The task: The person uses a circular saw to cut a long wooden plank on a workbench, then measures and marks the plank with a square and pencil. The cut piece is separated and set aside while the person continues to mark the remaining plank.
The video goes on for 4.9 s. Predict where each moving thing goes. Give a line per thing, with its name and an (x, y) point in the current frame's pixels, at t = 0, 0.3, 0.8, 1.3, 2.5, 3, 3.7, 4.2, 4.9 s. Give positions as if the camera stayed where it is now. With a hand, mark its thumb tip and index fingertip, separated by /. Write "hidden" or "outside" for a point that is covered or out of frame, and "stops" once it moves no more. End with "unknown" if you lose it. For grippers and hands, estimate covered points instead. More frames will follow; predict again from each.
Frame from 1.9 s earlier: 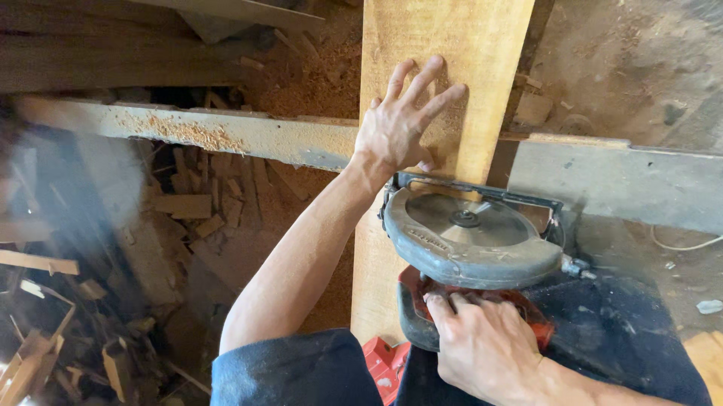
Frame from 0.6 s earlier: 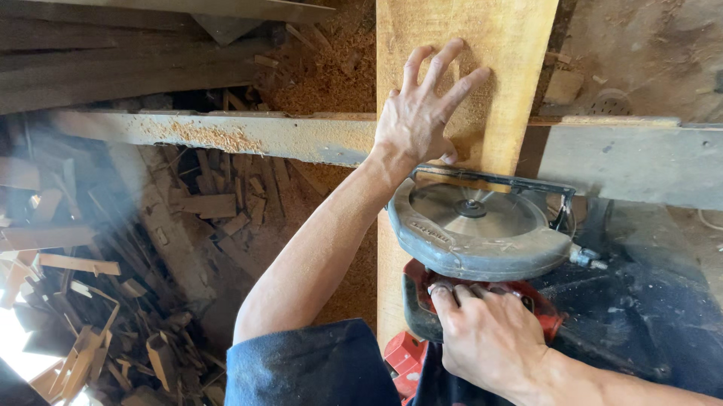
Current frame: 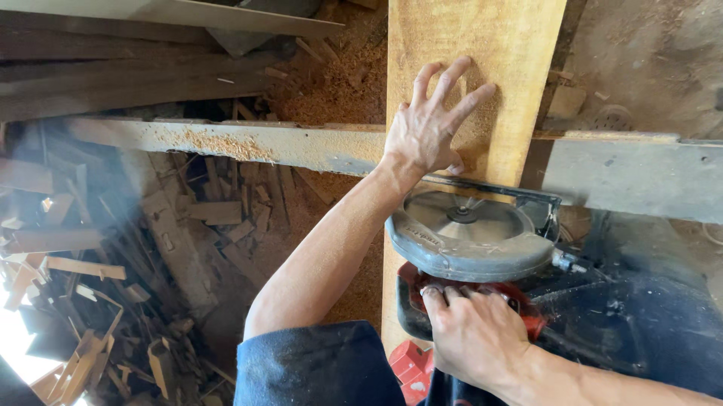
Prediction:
red and grey circular saw: (472, 259) (472, 261) (466, 260) (454, 256) (433, 249) (419, 248) (417, 242) (411, 235) (403, 227)
right hand: (442, 330)/(431, 289) (438, 339)/(433, 294) (438, 328)/(425, 285) (427, 324)/(412, 281) (395, 299)/(391, 281) (378, 290)/(379, 276) (377, 287)/(375, 275) (370, 282)/(370, 274) (327, 281)/(332, 266)

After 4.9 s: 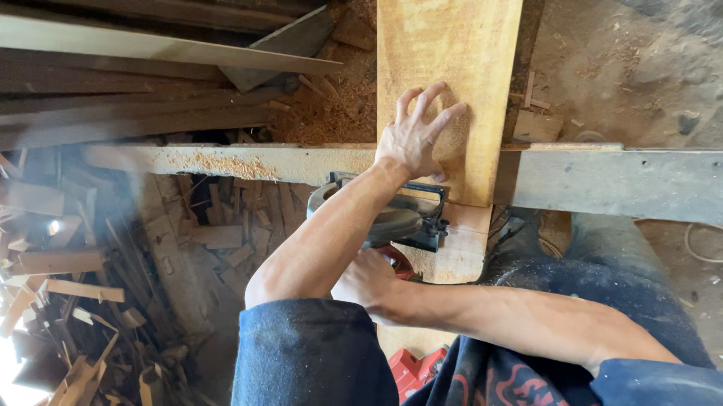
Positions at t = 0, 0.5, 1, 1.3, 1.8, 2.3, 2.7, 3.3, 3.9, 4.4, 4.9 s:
red and grey circular saw: (393, 235) (331, 228) (386, 292) (385, 303) (411, 315) (389, 316) (399, 295) stops
left hand: (435, 180)/(463, 105) (441, 190)/(456, 109) (286, 358)/(225, 380) outside (302, 324)/(264, 315) (373, 148)/(346, 133) (396, 108)/(376, 115) (406, 107)/(395, 116) (405, 111)/(394, 114) (403, 84)/(390, 79) (401, 84)/(388, 81)
right hand: (324, 280)/(328, 267) (325, 292)/(318, 276) (367, 334)/(353, 326) (386, 353)/(369, 350) (396, 347)/(384, 346) (384, 343)/(349, 326) (490, 138)/(513, 113) (488, 141)/(497, 123) (488, 148)/(498, 134) (491, 76)/(517, 47) (485, 82)/(515, 54)

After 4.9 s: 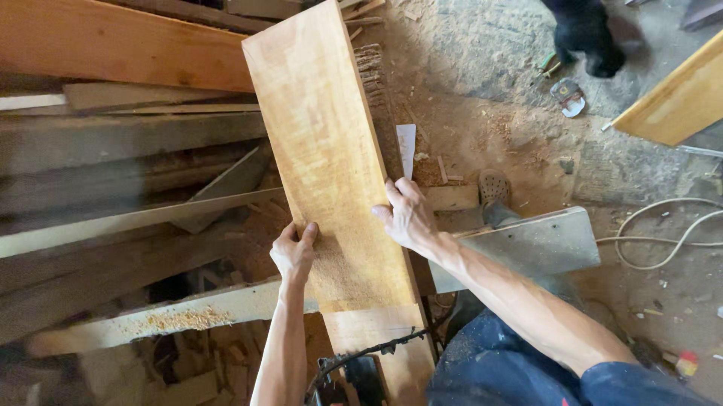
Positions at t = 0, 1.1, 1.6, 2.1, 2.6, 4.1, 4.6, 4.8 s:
left hand: (313, 225)/(303, 223) (331, 267)/(318, 267) (337, 266)/(319, 265) (336, 264)/(317, 264) (341, 260)/(311, 246) (660, 355)/(659, 360) outside outside
right hand: (374, 210)/(390, 184) (403, 278)/(399, 253) (403, 280)/(396, 254) (403, 278)/(397, 250) (398, 264)/(396, 227) (631, 297)/(607, 282) (708, 368)/(679, 350) outside/(695, 399)

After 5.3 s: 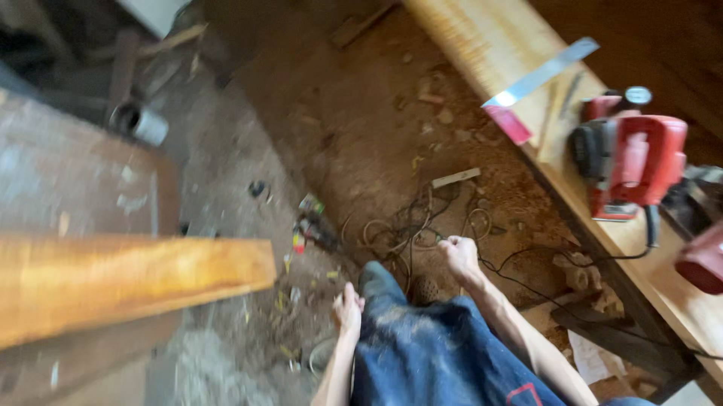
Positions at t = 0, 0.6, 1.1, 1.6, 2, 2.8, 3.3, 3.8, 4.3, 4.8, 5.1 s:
red electric planer: (633, 158) (633, 158) (633, 158) (633, 158) (633, 158) (633, 158) (633, 158) (617, 151) (614, 221) (436, 302) (380, 296)
try square with red handle: (531, 85) (531, 85) (523, 89) (502, 100) (564, 150) outside outside (518, 187) (389, 309) (367, 295) (334, 300)
black pencil: (571, 92) (571, 92) (560, 81) (550, 183) (539, 287) outside outside hidden hidden hidden hidden
left hand: (346, 282)/(357, 295) (388, 197)/(383, 212) (507, 116)/(499, 121) (493, 132)/(492, 133) (521, 198)/(524, 192) outside outside/(719, 377) (534, 250)/(513, 250) (403, 306)/(389, 315) (396, 314)/(386, 319) (362, 326)/(351, 327)
right hand: (443, 245)/(448, 255) (536, 115)/(563, 93) (547, 100)/(557, 97) (547, 108)/(550, 109) (526, 277)/(512, 283) outside outside (640, 168)/(679, 164) (623, 233)/(646, 223) (433, 309)/(441, 296) (365, 303)/(376, 294)

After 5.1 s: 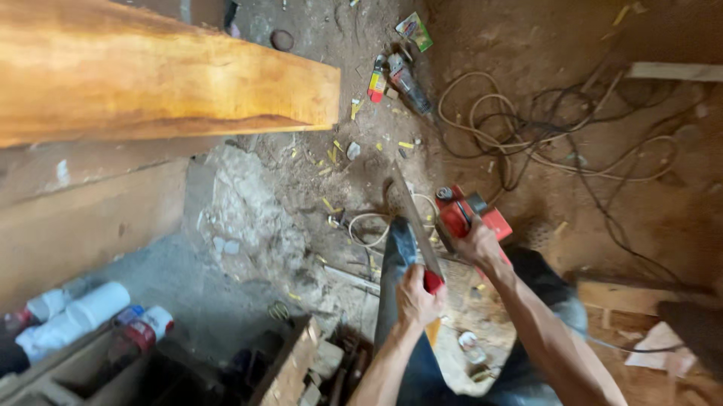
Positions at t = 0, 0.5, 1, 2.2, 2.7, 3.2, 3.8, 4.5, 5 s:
red and grey circular saw: hidden hidden hidden outside (413, 217) (353, 157) (363, 155) (341, 179) (341, 179)
red electric planer: (469, 223) (416, 150) (401, 153) stops
try square with red handle: (418, 231) (375, 202) (480, 209) (513, 273) (326, 254) (337, 258) (342, 247) (450, 327) outside
black pencil: hidden hidden (579, 255) hidden hidden (343, 180) (354, 186) (456, 388) outside
left hand: (443, 280)/(428, 274) (393, 233)/(382, 234) (483, 258)/(470, 250) (525, 310)/(498, 293) (365, 288)/(351, 280) (372, 280)/(357, 275) (378, 279)/(359, 267) (381, 349)/(389, 350) outside
right hand: (450, 232)/(468, 225) (412, 155)/(418, 147) (551, 250)/(556, 267) outside (395, 230)/(413, 211) (354, 187)/(348, 173) (363, 182)/(360, 176) (433, 392)/(431, 367) outside

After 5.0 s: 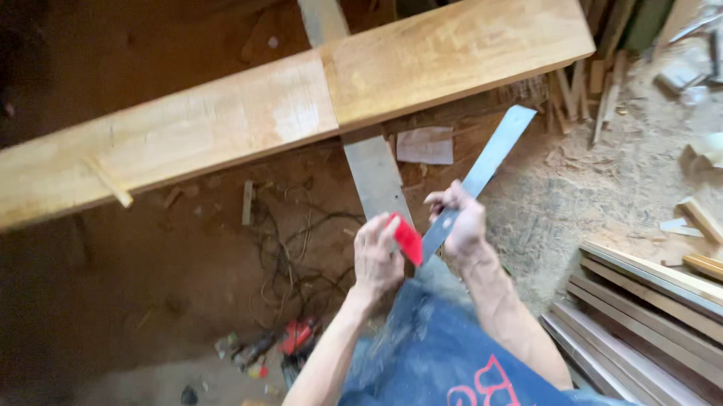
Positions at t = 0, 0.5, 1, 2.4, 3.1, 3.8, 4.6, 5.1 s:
try square with red handle: (463, 197) (473, 122) (470, 94) (466, 164) (467, 162) (426, 224) (312, 193) (335, 164)
black pencil: (438, 212) (488, 98) (477, 89) (449, 172) (463, 166) (423, 201) (385, 235) (367, 250)
long wooden plank: (260, 111) (260, 111) (284, 118) (285, 141) (280, 127) (255, 116) stops
left hand: (393, 252)/(393, 225) (341, 143)/(324, 161) (348, 115)/(336, 134) (331, 154)/(324, 158) (329, 151)/(323, 157) (309, 172)/(309, 184) (305, 195)/(312, 190) (318, 155)/(319, 148)
right hand: (454, 186)/(449, 204) (465, 92)/(460, 107) (447, 84)/(452, 96) (431, 154)/(440, 157) (442, 154)/(445, 173) (436, 217)/(413, 219) (382, 235)/(364, 240) (375, 246)/(364, 242)

